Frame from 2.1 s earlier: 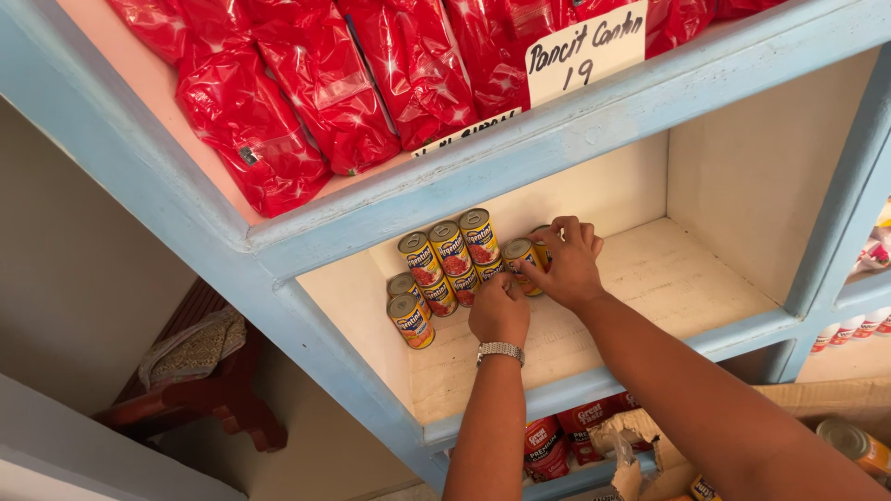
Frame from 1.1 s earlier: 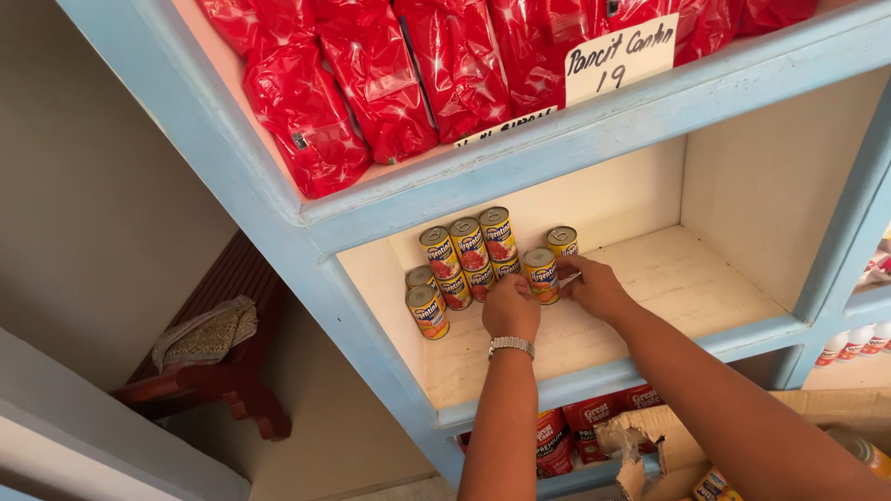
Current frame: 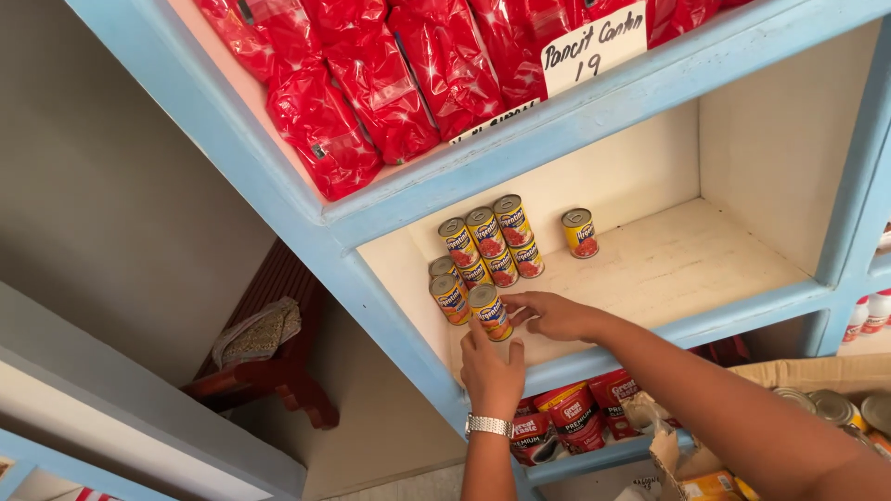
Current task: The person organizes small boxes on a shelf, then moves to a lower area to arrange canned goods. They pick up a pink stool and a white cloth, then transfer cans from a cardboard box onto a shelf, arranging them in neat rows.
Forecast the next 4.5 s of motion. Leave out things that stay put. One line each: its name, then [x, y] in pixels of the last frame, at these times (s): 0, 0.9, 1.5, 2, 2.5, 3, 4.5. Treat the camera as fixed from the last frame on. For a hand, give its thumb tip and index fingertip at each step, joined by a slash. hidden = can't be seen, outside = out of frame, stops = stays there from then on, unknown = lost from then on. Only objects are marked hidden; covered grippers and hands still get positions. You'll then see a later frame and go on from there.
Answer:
yellow Argentina can with orange picture: [489, 312] [469, 314] [464, 317] [460, 318] [458, 322] [451, 327] [459, 319]
left hand: [520, 344]/[474, 316] [507, 358]/[462, 326] [511, 360]/[477, 325] [512, 365]/[491, 345] [507, 362]/[485, 341] [512, 369]/[490, 349] [592, 261]/[566, 232]
right hand: [531, 331]/[496, 299] [514, 346]/[483, 311] [517, 349]/[483, 312] [494, 343]/[474, 318] [483, 343]/[474, 323] [477, 335]/[467, 327] [612, 247]/[594, 218]

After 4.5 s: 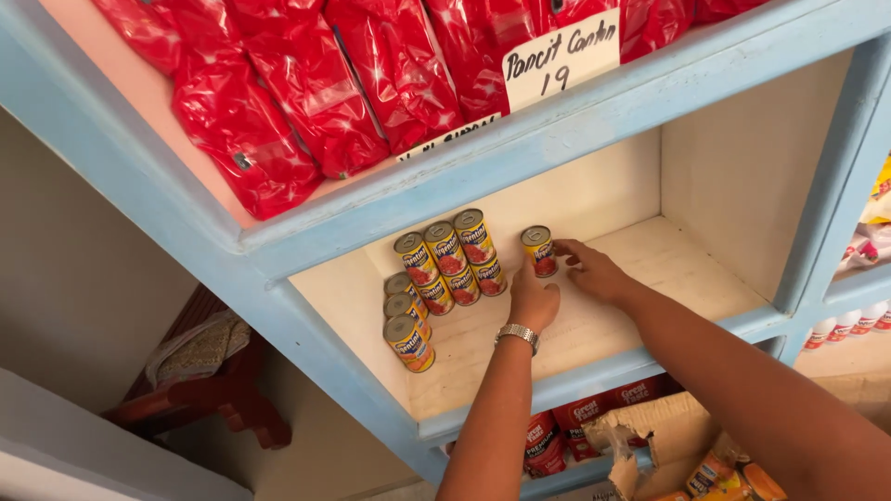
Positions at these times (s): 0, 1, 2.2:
yellow Argentina can with red picture: [539, 250] [515, 260] [516, 254]
left hand: [552, 286]/[525, 253] [547, 285]/[506, 267] [557, 291]/[554, 276]
right hand: [572, 270]/[555, 239] [552, 297]/[528, 256] [619, 325]/[601, 293]

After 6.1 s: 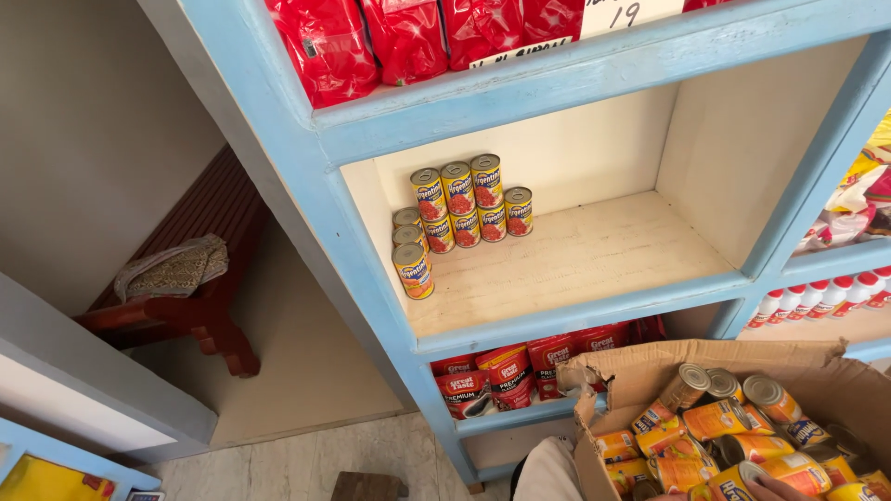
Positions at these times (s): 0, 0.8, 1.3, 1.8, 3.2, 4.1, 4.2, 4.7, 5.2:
yellow Argentina can with orange picture: hidden [653, 430] [555, 340] [491, 280] [416, 244] [421, 238] [423, 238] [421, 240] [426, 224]

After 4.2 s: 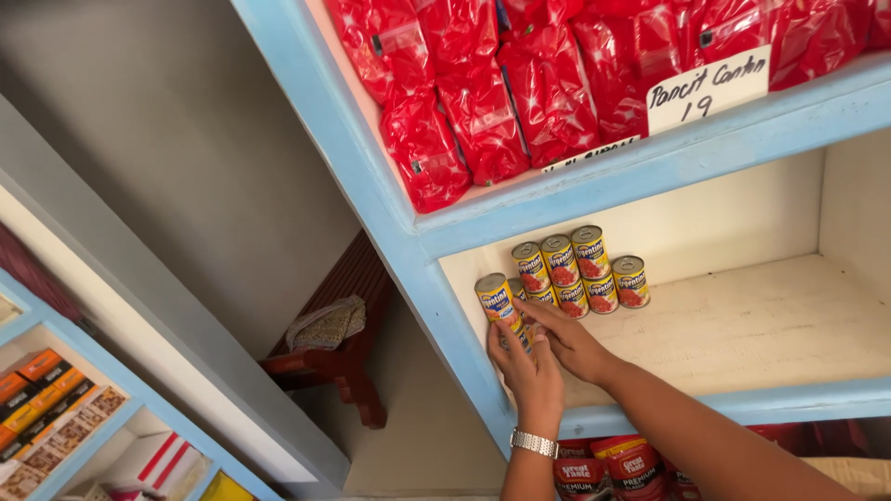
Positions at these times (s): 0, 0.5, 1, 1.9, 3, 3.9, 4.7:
yellow Argentina can with orange picture: [498, 302] [499, 303] [505, 288] [497, 292] [496, 283] [497, 274] [496, 269]
left hand: [540, 335]/[500, 316] [534, 331]/[491, 312] [528, 325]/[492, 298] [535, 326]/[494, 304] [534, 333]/[508, 304] [529, 322]/[507, 294] [532, 313]/[505, 292]
right hand: [536, 331]/[517, 299] [538, 337]/[518, 300] [540, 335]/[521, 292] [537, 330]/[516, 297] [537, 334]/[515, 302] [527, 307]/[515, 289] [531, 309]/[518, 291]

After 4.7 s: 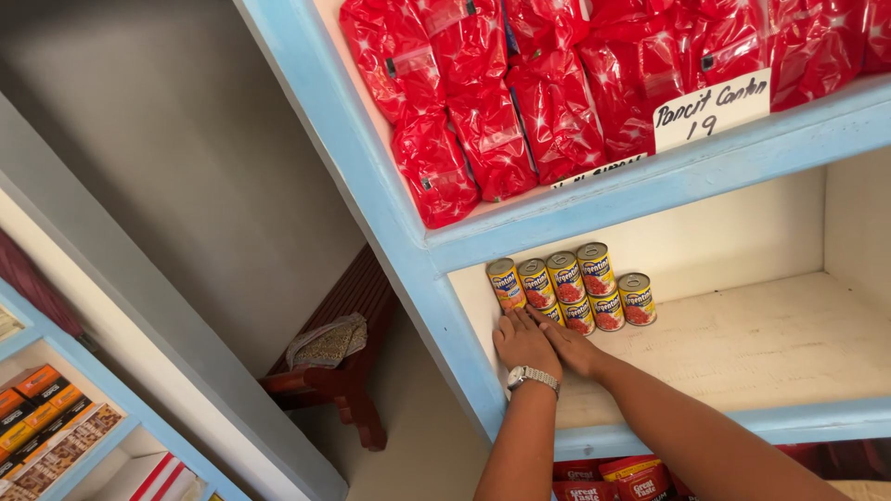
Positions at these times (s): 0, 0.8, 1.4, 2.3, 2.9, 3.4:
left hand: [542, 328]/[516, 306] [546, 327]/[521, 307] [592, 386]/[551, 337] outside/[757, 491] outside outside
right hand: [542, 323]/[528, 305] [545, 327]/[530, 304] [555, 317]/[550, 293] outside outside outside

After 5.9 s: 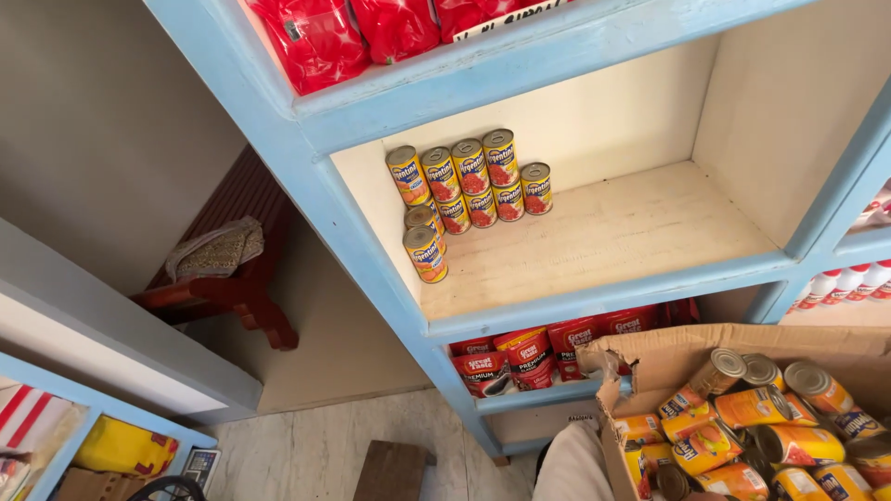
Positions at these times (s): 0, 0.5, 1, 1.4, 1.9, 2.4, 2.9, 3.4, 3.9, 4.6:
yellow Argentina can with orange picture: hidden hidden [708, 409] [624, 356] [568, 310] [523, 261] [498, 232] [454, 218] [436, 192] [438, 195]

